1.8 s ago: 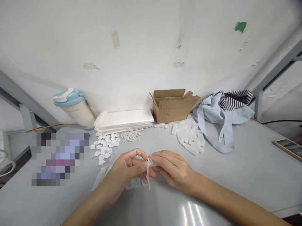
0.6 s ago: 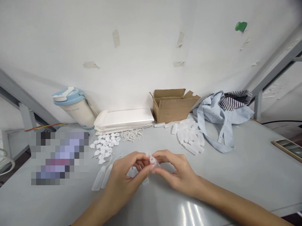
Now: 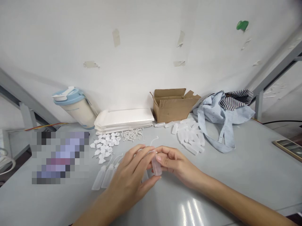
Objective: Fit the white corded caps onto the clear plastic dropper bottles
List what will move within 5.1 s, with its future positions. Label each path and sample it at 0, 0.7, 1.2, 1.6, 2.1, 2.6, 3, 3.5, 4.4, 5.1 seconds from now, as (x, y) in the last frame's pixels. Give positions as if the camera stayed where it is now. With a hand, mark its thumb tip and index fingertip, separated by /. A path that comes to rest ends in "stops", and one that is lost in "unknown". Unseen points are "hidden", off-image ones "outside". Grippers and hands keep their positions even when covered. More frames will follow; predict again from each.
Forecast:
clear plastic dropper bottle: (157, 166) (154, 167) (156, 165) (156, 165) (152, 171) (150, 170) (150, 171) stops
white corded cap: (153, 155) (152, 157) (153, 154) (153, 155) (151, 162) (148, 161) stops
left hand: (155, 172)/(156, 153) (152, 171)/(157, 158) (156, 171)/(154, 156) (154, 171)/(154, 157) (154, 176)/(154, 167) (150, 176)/(153, 165) (148, 179)/(152, 163) (142, 180)/(152, 163) (144, 182)/(153, 163) (143, 161)/(141, 150)
right hand: (156, 155)/(149, 157) (153, 161)/(149, 163) (153, 159)/(151, 161) (153, 159)/(152, 164) (152, 165)/(158, 173) (154, 167)/(151, 166) (154, 168)/(151, 166) (151, 188)/(146, 160) (149, 188)/(148, 162) (150, 179)/(149, 156)

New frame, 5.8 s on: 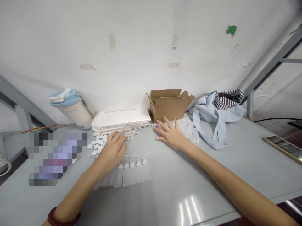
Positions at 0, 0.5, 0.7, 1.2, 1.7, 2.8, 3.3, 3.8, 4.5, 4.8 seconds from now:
clear plastic dropper bottle: (156, 126) (156, 128) (156, 130) (155, 136) (156, 142) (149, 154) (148, 156) (149, 157) (152, 158) (153, 162)
white corded cap: hidden hidden hidden (122, 141) (114, 143) (141, 154) (142, 155) (144, 155) (151, 151) (151, 155)
left hand: (126, 143)/(128, 139) (123, 142)/(126, 137) (124, 141)/(127, 136) (126, 143)/(128, 142) (125, 138)/(125, 132) (141, 150)/(140, 150) (143, 153)/(144, 154) (146, 157)/(144, 154) (151, 166)/(153, 150) (150, 167)/(154, 152)
right hand: (157, 138)/(155, 128) (161, 133)/(158, 133) (160, 135)/(157, 136) (158, 137)/(159, 141) (158, 144)/(157, 143) (151, 160)/(146, 150) (151, 163)/(143, 150) (150, 165)/(144, 153) (149, 159)/(149, 151) (150, 156)/(150, 155)

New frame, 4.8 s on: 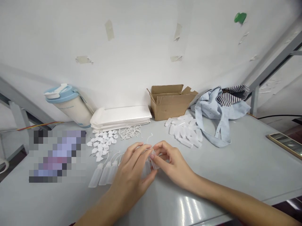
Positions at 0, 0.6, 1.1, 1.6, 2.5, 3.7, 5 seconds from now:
clear plastic dropper bottle: (154, 161) (154, 166) stops
clear plastic dropper bottle: hidden hidden hidden hidden (182, 141) (159, 149) (160, 149)
white corded cap: hidden hidden hidden hidden hidden (138, 135) (155, 144)
left hand: (152, 166)/(155, 150) (150, 172)/(156, 158) (149, 173)/(155, 161) (133, 147)/(134, 143) (117, 143)/(126, 140) (135, 148)/(140, 136) (147, 168)/(160, 158)
right hand: (152, 154)/(151, 152) (158, 153)/(153, 159) (159, 158)/(152, 161) (164, 148)/(160, 151) (188, 142)/(185, 142) (159, 154)/(157, 149) (156, 152)/(155, 146)

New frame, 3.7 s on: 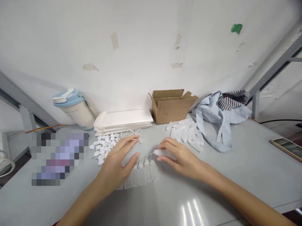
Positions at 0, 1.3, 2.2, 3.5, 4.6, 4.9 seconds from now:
clear plastic dropper bottle: (160, 153) (161, 152) (159, 162) (162, 170) (164, 174) (164, 174)
white corded cap: (140, 139) (156, 148) (158, 155) (159, 161) stops
left hand: (137, 152)/(142, 140) (148, 171)/(161, 161) (157, 172)/(160, 157) (161, 175)/(161, 161) (143, 151)/(144, 146) (147, 149)/(146, 142)
right hand: (160, 157)/(158, 153) (157, 155)/(156, 150) (154, 163)/(158, 159) (162, 167)/(162, 168) (175, 139)/(172, 139) (182, 139)/(170, 133)

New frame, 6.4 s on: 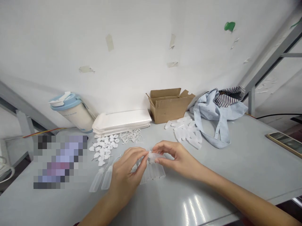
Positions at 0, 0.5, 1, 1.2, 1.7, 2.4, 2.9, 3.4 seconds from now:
clear plastic dropper bottle: (158, 156) (158, 157) (158, 160) (158, 159) (157, 160) (165, 164) (166, 170) (166, 169)
white corded cap: (148, 155) (151, 155) (152, 152) (153, 150) (153, 150) (162, 154) (163, 157) (164, 158)
left hand: (146, 156)/(151, 156) (146, 157)/(151, 156) (146, 163)/(156, 156) (149, 166)/(160, 159) (152, 164)/(155, 149) (165, 171)/(167, 156) stops
right hand: (156, 160)/(152, 153) (155, 161)/(149, 148) (155, 155)/(151, 149) (157, 152)/(154, 148) (157, 152)/(152, 150) (167, 160)/(167, 166) (168, 162)/(172, 170) (168, 161)/(172, 168)

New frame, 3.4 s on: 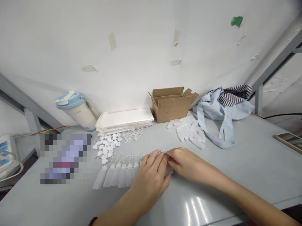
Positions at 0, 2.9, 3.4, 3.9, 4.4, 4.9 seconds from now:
clear plastic dropper bottle: hidden (170, 124) (170, 124) (169, 127) (170, 128) (158, 156)
white corded cap: hidden hidden hidden hidden (124, 138) (138, 148)
left hand: (167, 170)/(168, 157) (127, 151)/(132, 151) (122, 134)/(124, 136) (113, 133)/(114, 133) (123, 138)/(126, 138) (138, 147)/(142, 148)
right hand: (171, 160)/(174, 168) (183, 213)/(176, 204) (179, 130)/(176, 130) (173, 131)/(167, 125) (180, 132)/(168, 131) (163, 161)/(154, 151)

